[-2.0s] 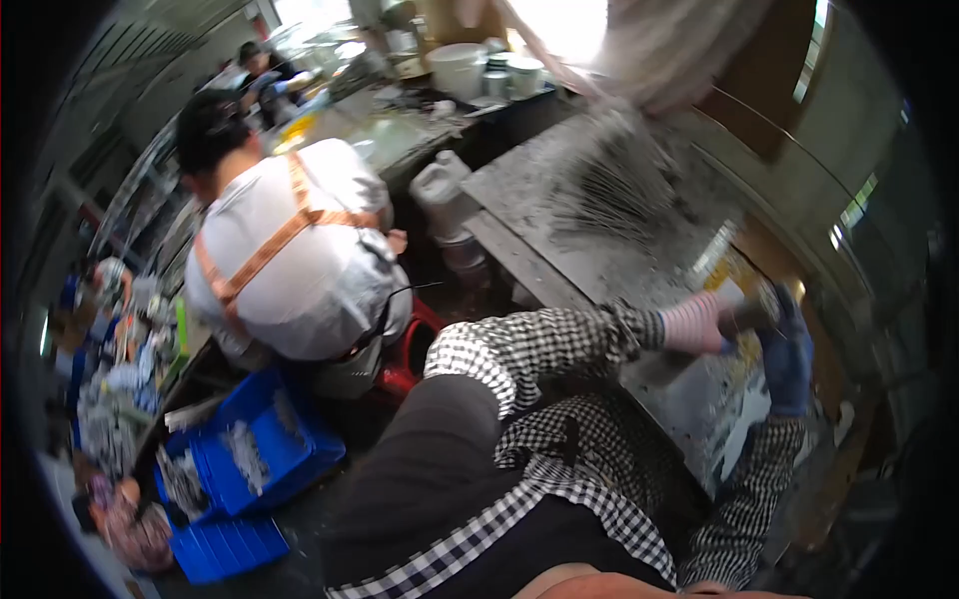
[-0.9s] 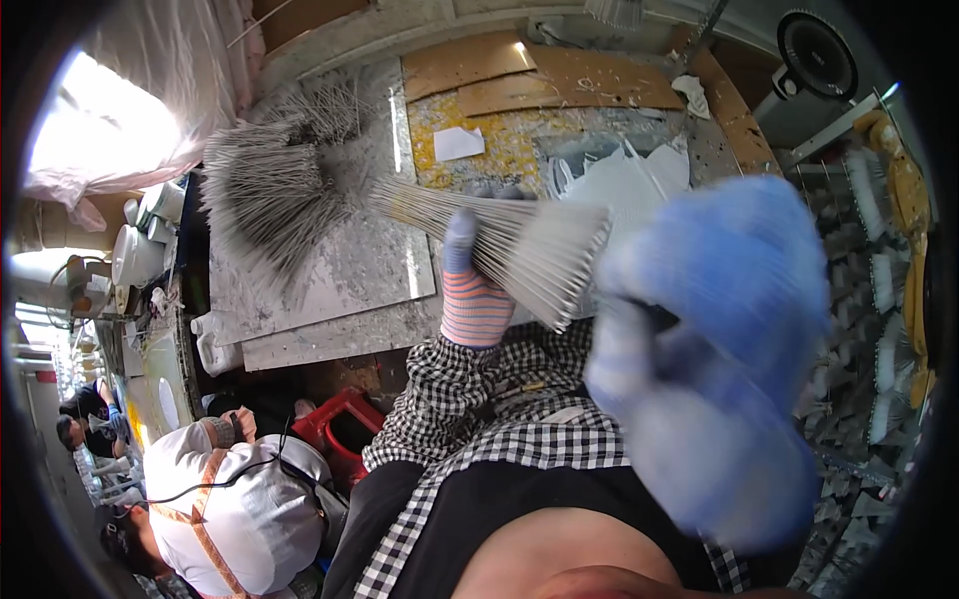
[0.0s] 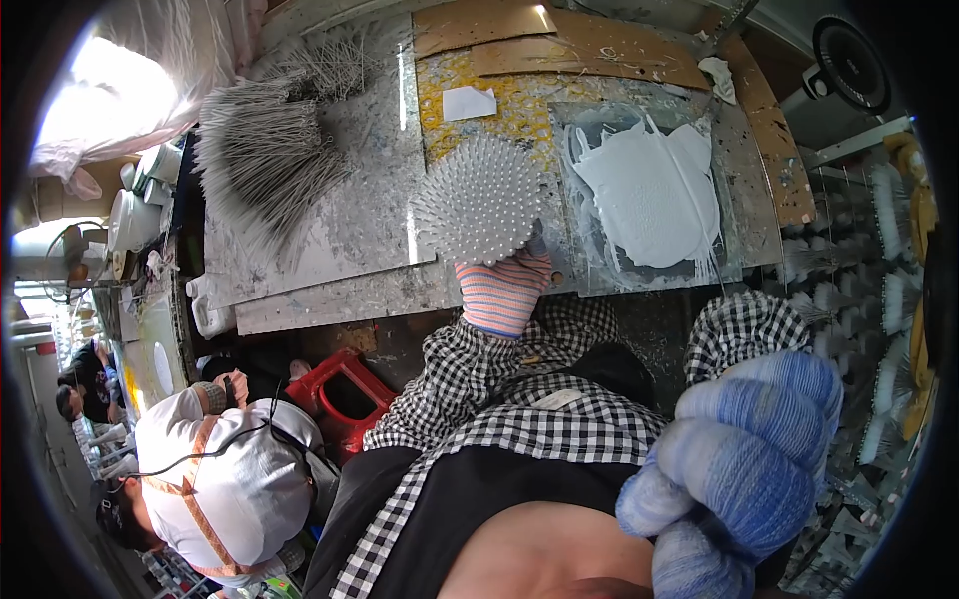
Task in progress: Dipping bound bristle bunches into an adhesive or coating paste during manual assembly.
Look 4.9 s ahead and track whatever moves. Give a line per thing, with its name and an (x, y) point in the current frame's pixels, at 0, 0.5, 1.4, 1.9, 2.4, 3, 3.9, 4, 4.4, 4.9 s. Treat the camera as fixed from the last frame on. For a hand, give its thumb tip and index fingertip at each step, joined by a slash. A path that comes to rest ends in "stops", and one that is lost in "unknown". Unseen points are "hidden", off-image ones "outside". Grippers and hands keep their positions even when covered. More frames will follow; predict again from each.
grey bristle bunch with yellow band: (479, 205) (477, 211) (566, 143) (679, 158) (672, 178) (615, 167) (612, 168) (614, 171) (685, 186) (660, 134)
left hand: (469, 217)/(495, 196) (421, 206)/(467, 172) (592, 121)/(588, 109) (666, 175)/(681, 132) (657, 190)/(674, 154) (663, 110)/(645, 81) (683, 124)/(671, 74) (679, 137)/(680, 89) (657, 180)/(686, 154) (664, 157)/(649, 125)
right hand: (643, 480)/(668, 448) (645, 310)/(653, 305) (600, 206)/(609, 181) (627, 189)/(636, 177) (621, 199)/(637, 194) (649, 180)/(657, 165) (633, 174)/(643, 160) (633, 175)/(641, 161) (624, 188)/(635, 162) (630, 200)/(641, 185)

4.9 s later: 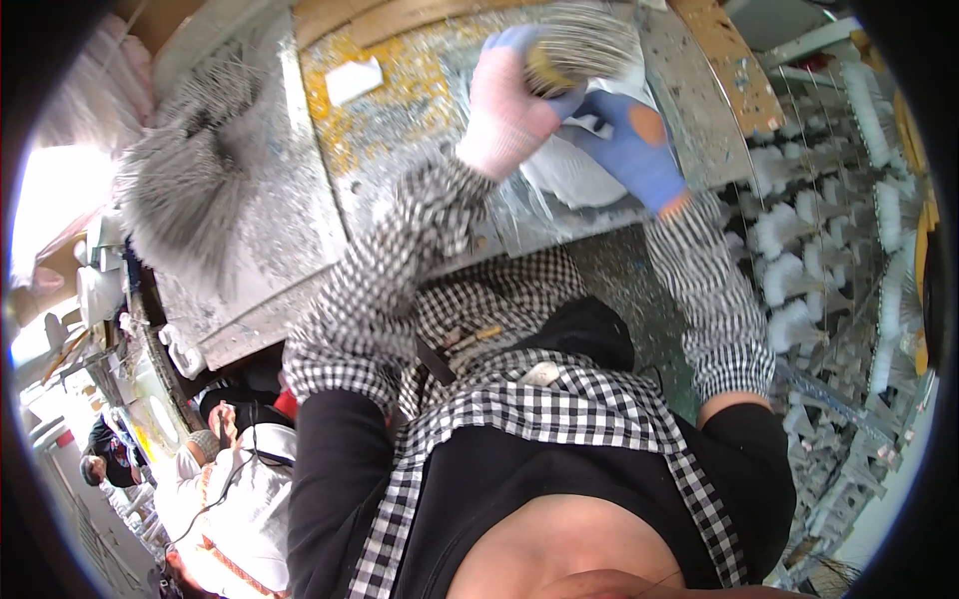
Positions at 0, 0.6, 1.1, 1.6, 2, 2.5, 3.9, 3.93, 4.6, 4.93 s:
grey bristle bunch with yellow band: (577, 48) (415, 171) (413, 173) (397, 165) (340, 180) (294, 199) (324, 366) (322, 366) (301, 372) (190, 310)
left hand: (587, 75)/(562, 41) (433, 196)/(451, 162) (416, 193)/(429, 169) (350, 210)/(384, 169) (294, 207)/(321, 154) (251, 209)/(299, 153) (304, 398)/(307, 362) (303, 398)/(306, 363) (262, 409)/(281, 343) (195, 288)/(182, 254)
right hand: (561, 131)/(574, 112) (542, 271)/(557, 264) (525, 287)/(539, 274) (526, 285)/(539, 272) (515, 226)/(527, 210) (421, 183)/(425, 157) (379, 280)/(362, 267) (380, 280)/(364, 266) (401, 264)/(389, 248) (172, 24)/(146, 9)

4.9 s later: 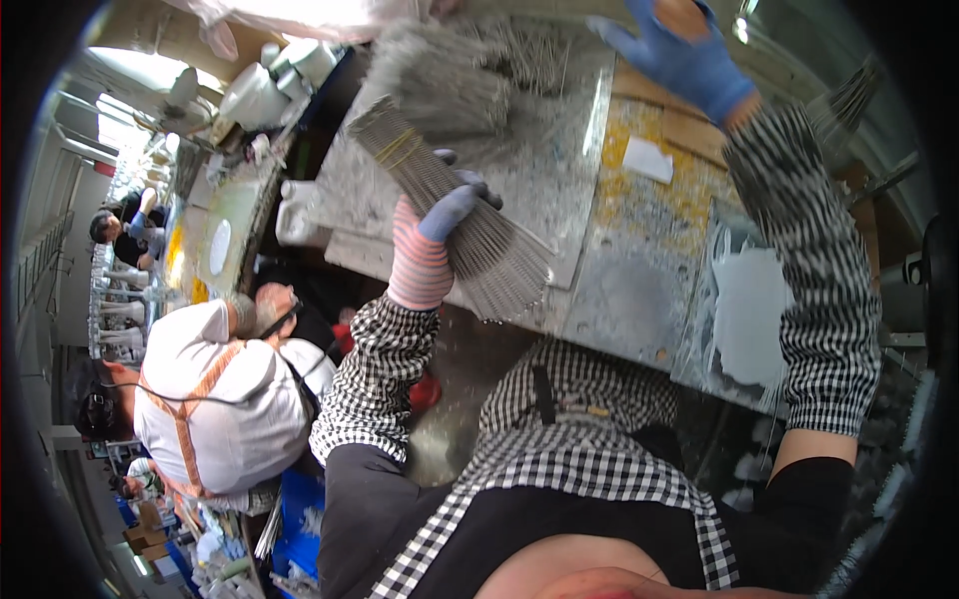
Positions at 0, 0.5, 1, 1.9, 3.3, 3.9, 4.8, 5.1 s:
grey bristle bunch with yellow band: (447, 207) (459, 53) (531, 34) (763, 64) stops
loose grey bristle bunch: hidden hidden hidden hidden (465, 167) (447, 197) (444, 183) (434, 244)
left hand: (458, 196)/(446, 158) (478, 28)/(482, 26) (575, 35)/(552, 10) (390, 166)/(376, 158) (466, 181)/(458, 141) (450, 215)/(447, 179) (451, 181)/(444, 161) (439, 250)/(434, 230)
right hand: (604, 14)/outside outside (538, 1)/outside (662, 29)/outside (472, 128)/(455, 60) (483, 125)/(459, 63) (470, 133)/(451, 69) (473, 126)/(453, 65)

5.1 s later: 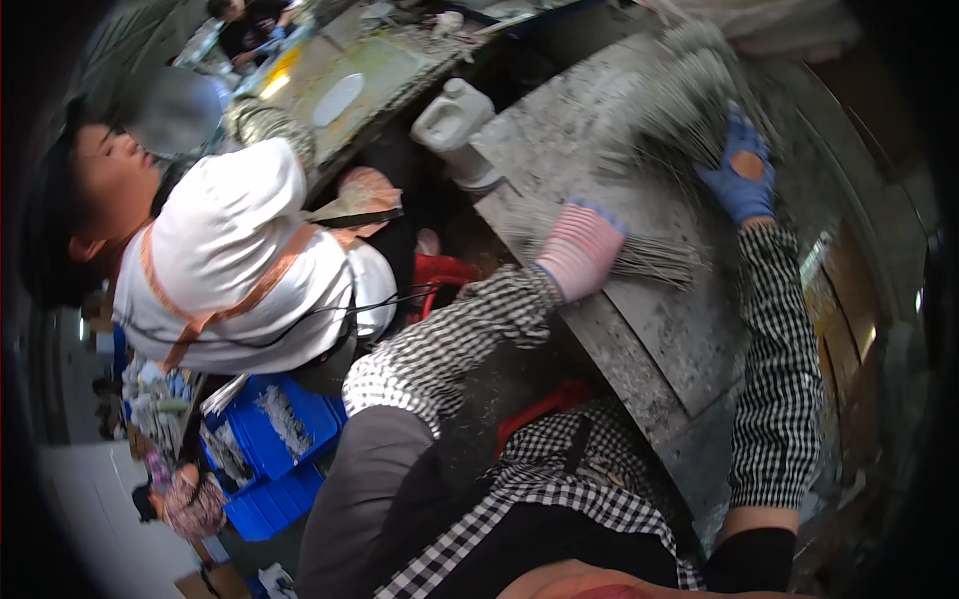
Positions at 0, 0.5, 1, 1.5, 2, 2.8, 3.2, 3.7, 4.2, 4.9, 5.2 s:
loose grey bristle bunch: (602, 249) (597, 246) (564, 291) (569, 285) (742, 314) (748, 385) (748, 414) (681, 417) (682, 454) (666, 440) (748, 516)
left hand: (604, 258)/(611, 236) (588, 265)/(621, 224) (566, 301)/(584, 277) (583, 287)/(591, 274) (720, 382)/(739, 354) (727, 429)/(749, 416) (757, 437)/(772, 408) (669, 425)/(709, 393) (650, 481)/(690, 426) (617, 453)/(615, 445) (583, 353)/(570, 352)
right hand: (701, 163)/(730, 100) (674, 181)/(697, 111) (647, 216)/(645, 207) (777, 281)/(770, 273) (716, 423)/(719, 411) (758, 472)/(795, 425) (699, 465)/(800, 423) (658, 425)/(702, 394) (634, 461)/(677, 427) (640, 492)/(642, 475) (694, 528)/(697, 519)

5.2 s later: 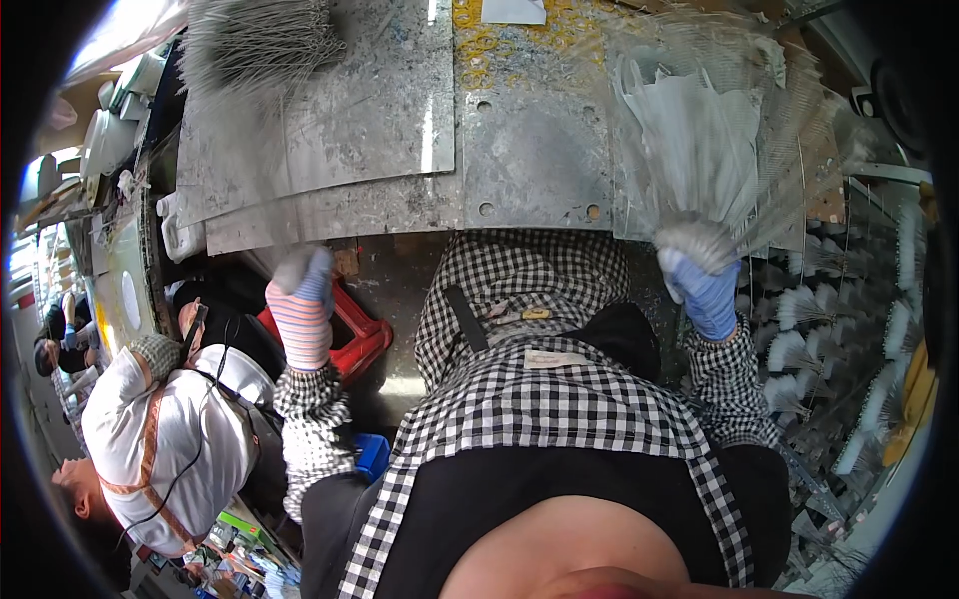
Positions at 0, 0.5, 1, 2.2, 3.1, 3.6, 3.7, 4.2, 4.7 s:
loose grey bristle bunch: (697, 187) (509, 207) (538, 227) (542, 154) (535, 166) (532, 170) (537, 162) (522, 129) (539, 114)
left hand: (333, 257)/(329, 266) (529, 286)/(541, 271) (563, 311)/(529, 255) (618, 169)/(606, 80) (517, 119)/(517, 73) (471, 75)/(514, 50) (544, 104)/(567, 64) (577, 115)/(563, 98) (644, 154)/(644, 68)
right hand: (661, 259)/(655, 246) (506, 286)/(510, 250) (518, 293)/(513, 268) (519, 185)/(532, 104) (319, 241)/(245, 110) (345, 210)/(276, 86) (384, 177)/(305, 15) (479, 177)/(497, 114) (521, 239)/(489, 160)

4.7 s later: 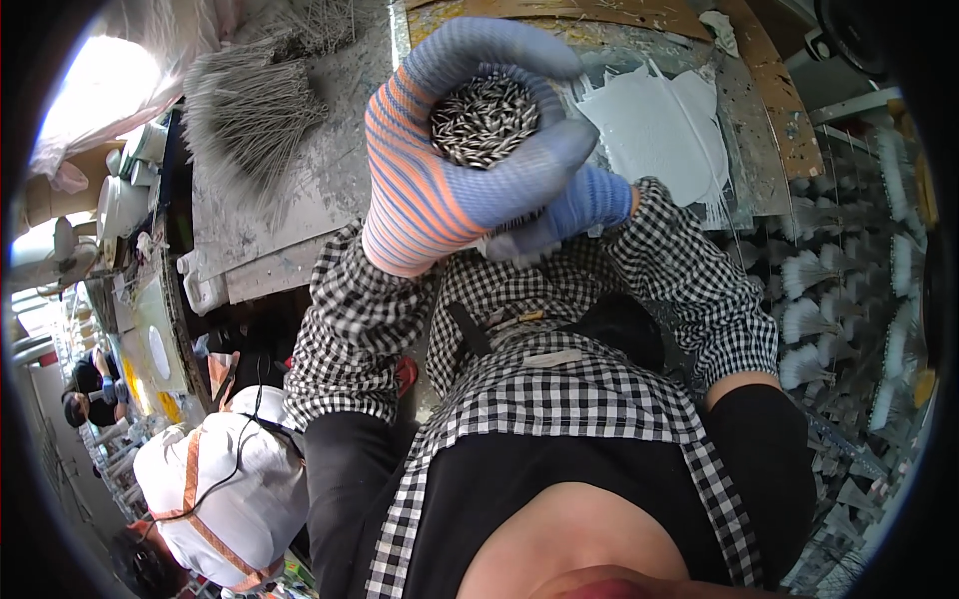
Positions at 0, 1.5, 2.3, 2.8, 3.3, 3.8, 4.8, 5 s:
loose grey bristle bunch: (489, 142) hidden (679, 138) (666, 136) (666, 137) (668, 143) (714, 127) (617, 132)
left hand: (563, 152)/(544, 82) (566, 132)/(557, 108) (738, 115)/(716, 98) (724, 114)/(704, 98) (737, 127)/(718, 99) (738, 124)/(717, 106) (743, 163)/(754, 70) (623, 147)/(632, 96)
right hand: (504, 255)/(466, 190) (471, 174)/(472, 139) (642, 119)/(664, 93) (629, 135)/(658, 101) (630, 136)/(655, 105) (634, 135)/(653, 108) (621, 195)/(619, 158) (573, 158)/(564, 127)

